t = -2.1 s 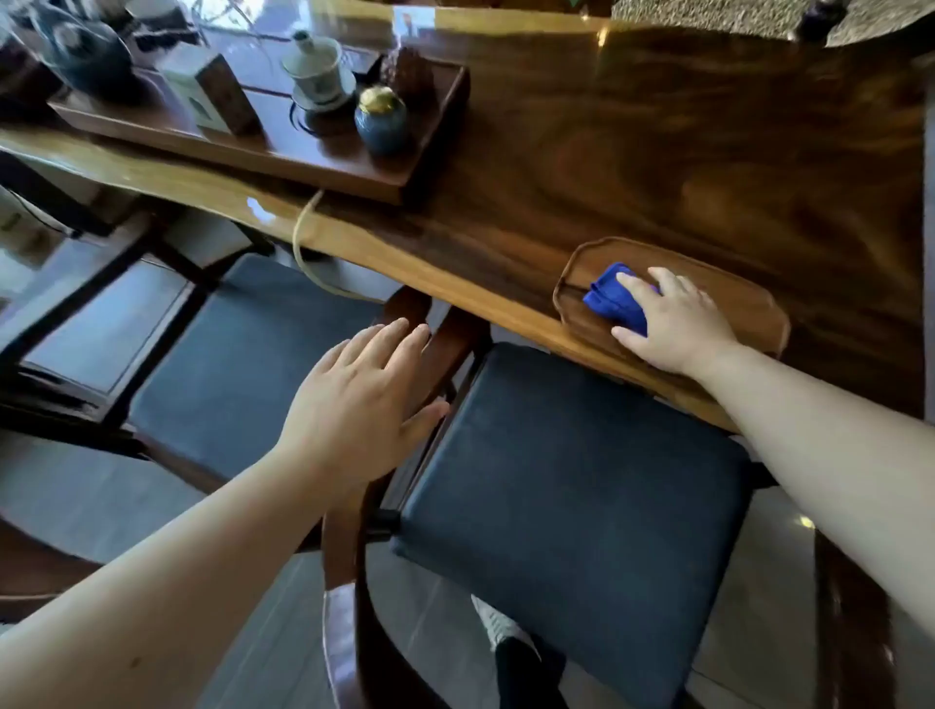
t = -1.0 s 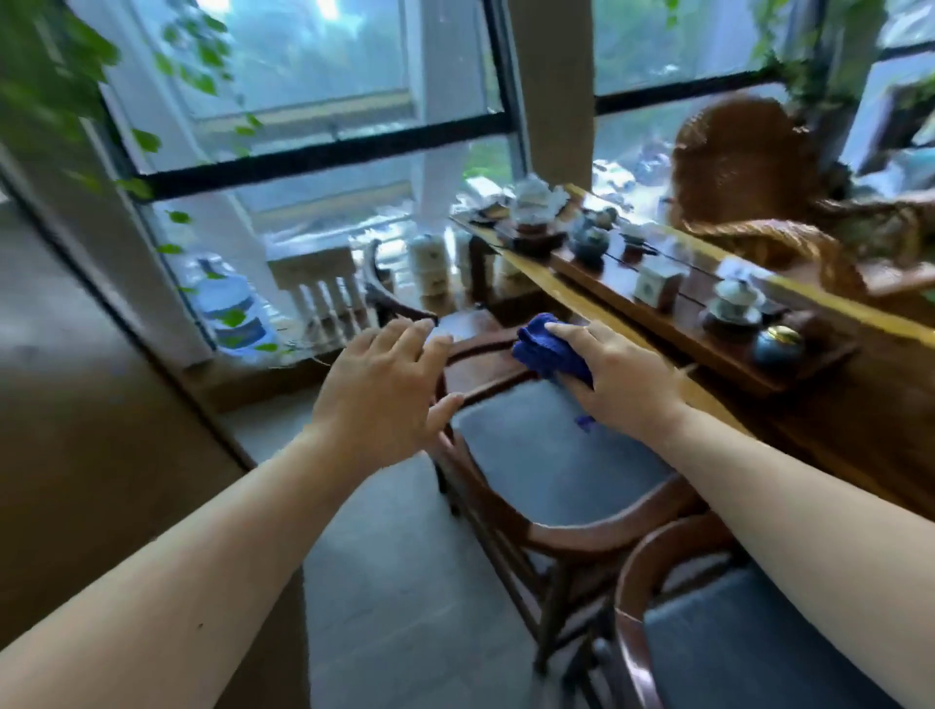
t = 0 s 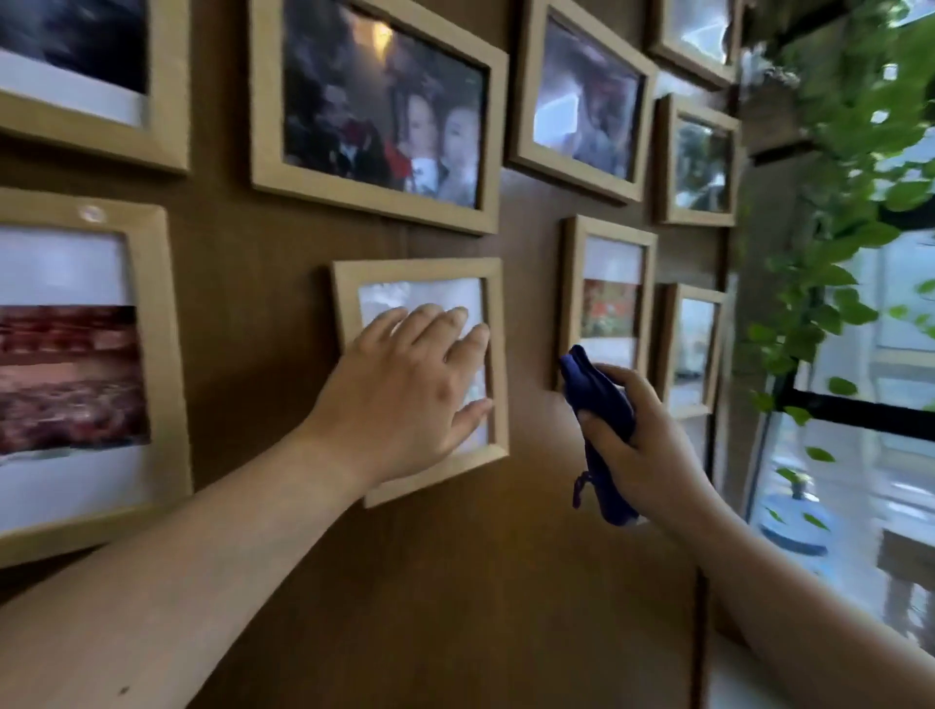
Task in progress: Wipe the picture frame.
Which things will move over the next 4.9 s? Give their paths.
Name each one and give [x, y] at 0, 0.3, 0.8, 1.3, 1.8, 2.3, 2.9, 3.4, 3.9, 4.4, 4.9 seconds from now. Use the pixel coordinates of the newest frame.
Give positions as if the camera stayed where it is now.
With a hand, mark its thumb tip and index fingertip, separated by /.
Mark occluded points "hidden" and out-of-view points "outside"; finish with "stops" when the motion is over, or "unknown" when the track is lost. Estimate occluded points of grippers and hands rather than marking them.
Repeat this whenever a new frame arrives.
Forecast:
blue cloth: [599, 409] [465, 343] [397, 319] [411, 345] [445, 373] [458, 419] [456, 450] [493, 432] [459, 239] [318, 33] [452, 106]
left hand: [485, 400]/[467, 332] [380, 365]/[362, 269] [381, 378]/[363, 257] [379, 381]/[361, 258] [380, 379]/[359, 256] [380, 380]/[358, 257] [382, 381]/[359, 256] [382, 379]/[363, 253] [345, 216]/[310, 116] [309, 155]/outside [311, 164]/outside
right hand: [585, 414]/[590, 369] [460, 363]/[465, 307] [397, 369]/[400, 312] [414, 387]/[407, 335] [445, 414]/[441, 366] [461, 462]/[456, 417] [461, 488]/[452, 450] [501, 464]/[493, 426] [469, 274]/[458, 221] [323, 66]/outside [462, 110]/[463, 52]

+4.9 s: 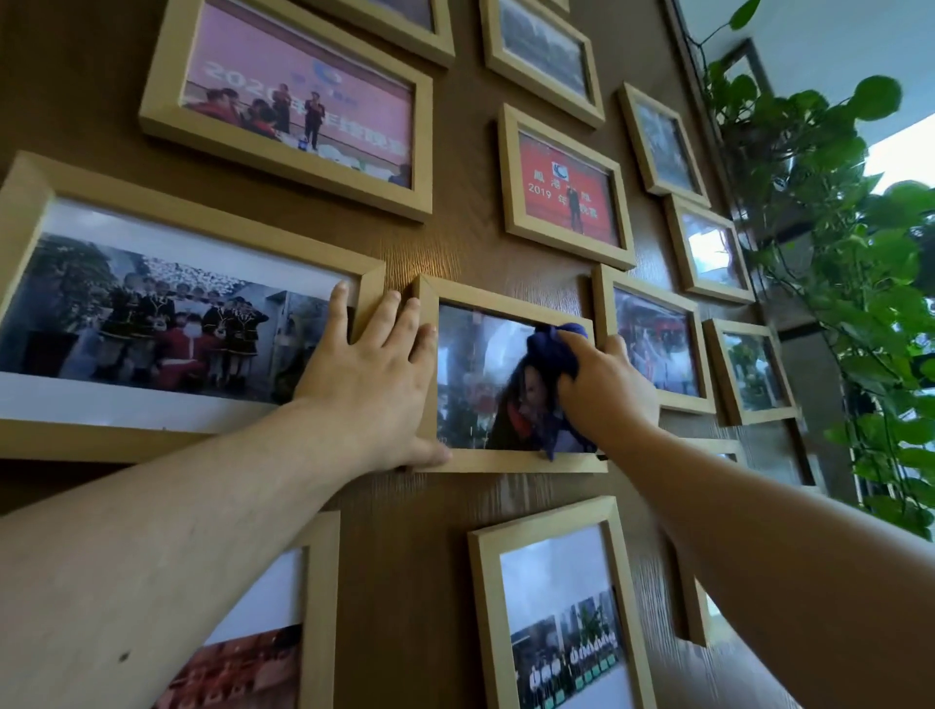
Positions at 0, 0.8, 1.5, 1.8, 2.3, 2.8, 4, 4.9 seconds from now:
blue cloth: [554, 365] [473, 416] [585, 442] [619, 431] [679, 352] [640, 324] [686, 351] [635, 369]
left hand: [459, 444]/[434, 307] [454, 436]/[434, 308] [461, 457]/[431, 316] [526, 430]/[510, 323] [645, 398]/[625, 340] [659, 391]/[629, 321] [648, 398]/[621, 321] [649, 399]/[626, 321]
right hand: [564, 369]/[559, 326] [480, 450]/[457, 394] [596, 468]/[576, 424] [631, 456]/[610, 407] [689, 371]/[680, 328] [652, 334]/[649, 295] [694, 363]/[684, 334] [640, 386]/[621, 352]

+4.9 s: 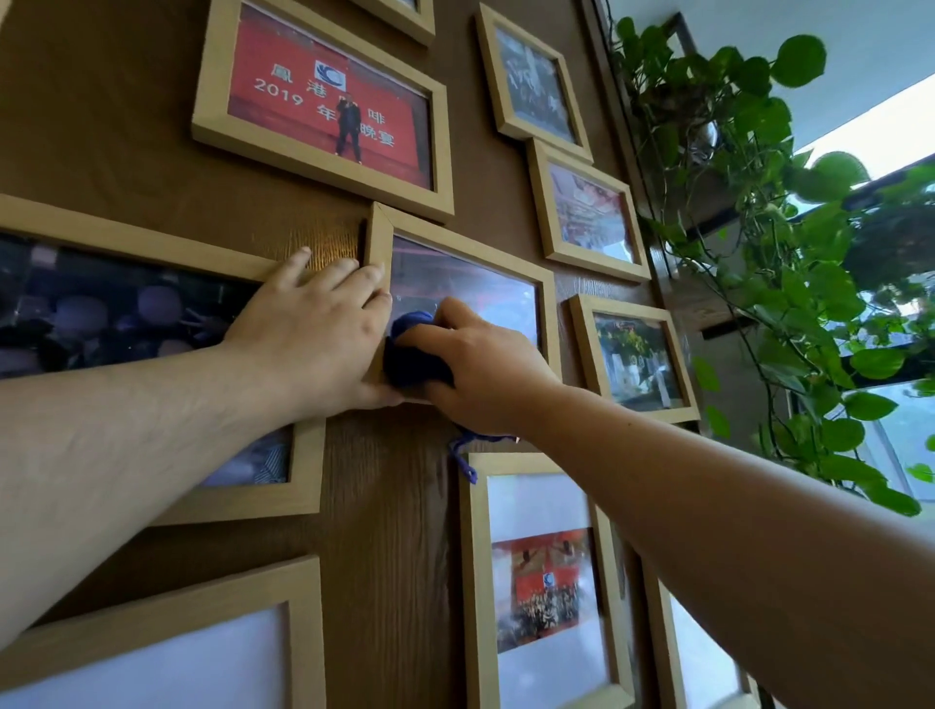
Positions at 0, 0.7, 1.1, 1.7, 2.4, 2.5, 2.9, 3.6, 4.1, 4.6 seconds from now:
blue cloth: [413, 352] [589, 455] [590, 508] [552, 525] [585, 555] [555, 566] [583, 575] [545, 668] [535, 699] [607, 686]
left hand: [416, 396]/[397, 281] [495, 485]/[490, 376] [503, 570]/[509, 446] [495, 569]/[507, 447] stops
right hand: [418, 378]/[394, 328] [591, 475]/[586, 422] [595, 531]/[593, 489] [552, 548]/[550, 510] [582, 580]/[584, 541] [555, 597]/[550, 548] [585, 605]/[584, 563] outside/[537, 655] outside/[520, 681] outside/[599, 660]

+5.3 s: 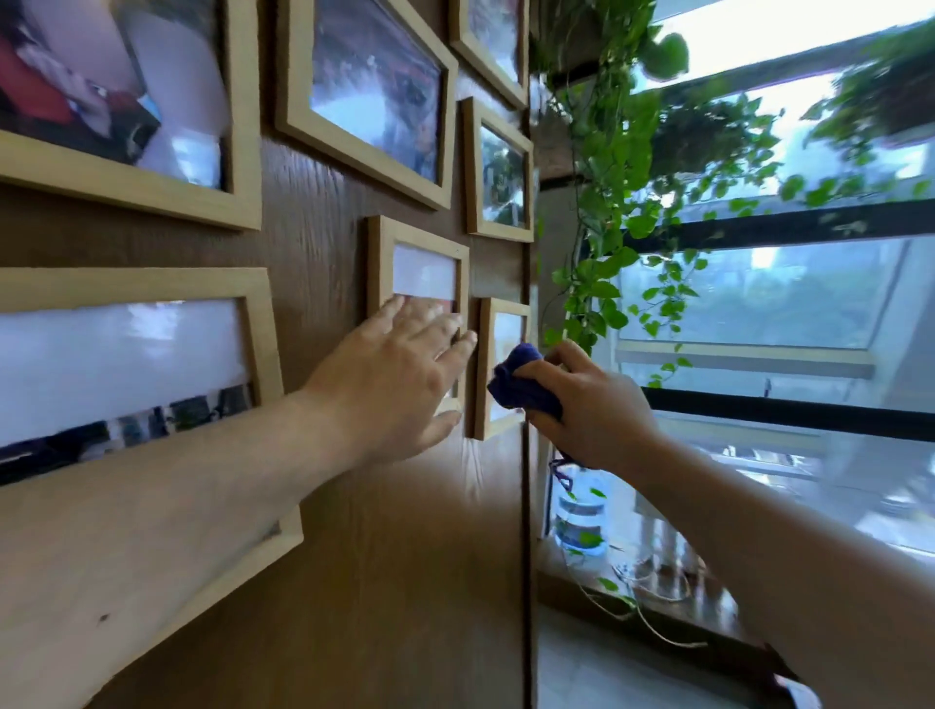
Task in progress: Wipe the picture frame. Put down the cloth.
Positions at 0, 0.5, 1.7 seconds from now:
blue cloth: [520, 382] [863, 604] hidden
left hand: [467, 411]/[471, 326] [749, 627]/[750, 515] unknown
right hand: [526, 413]/[521, 378] [896, 680]/[867, 600] unknown

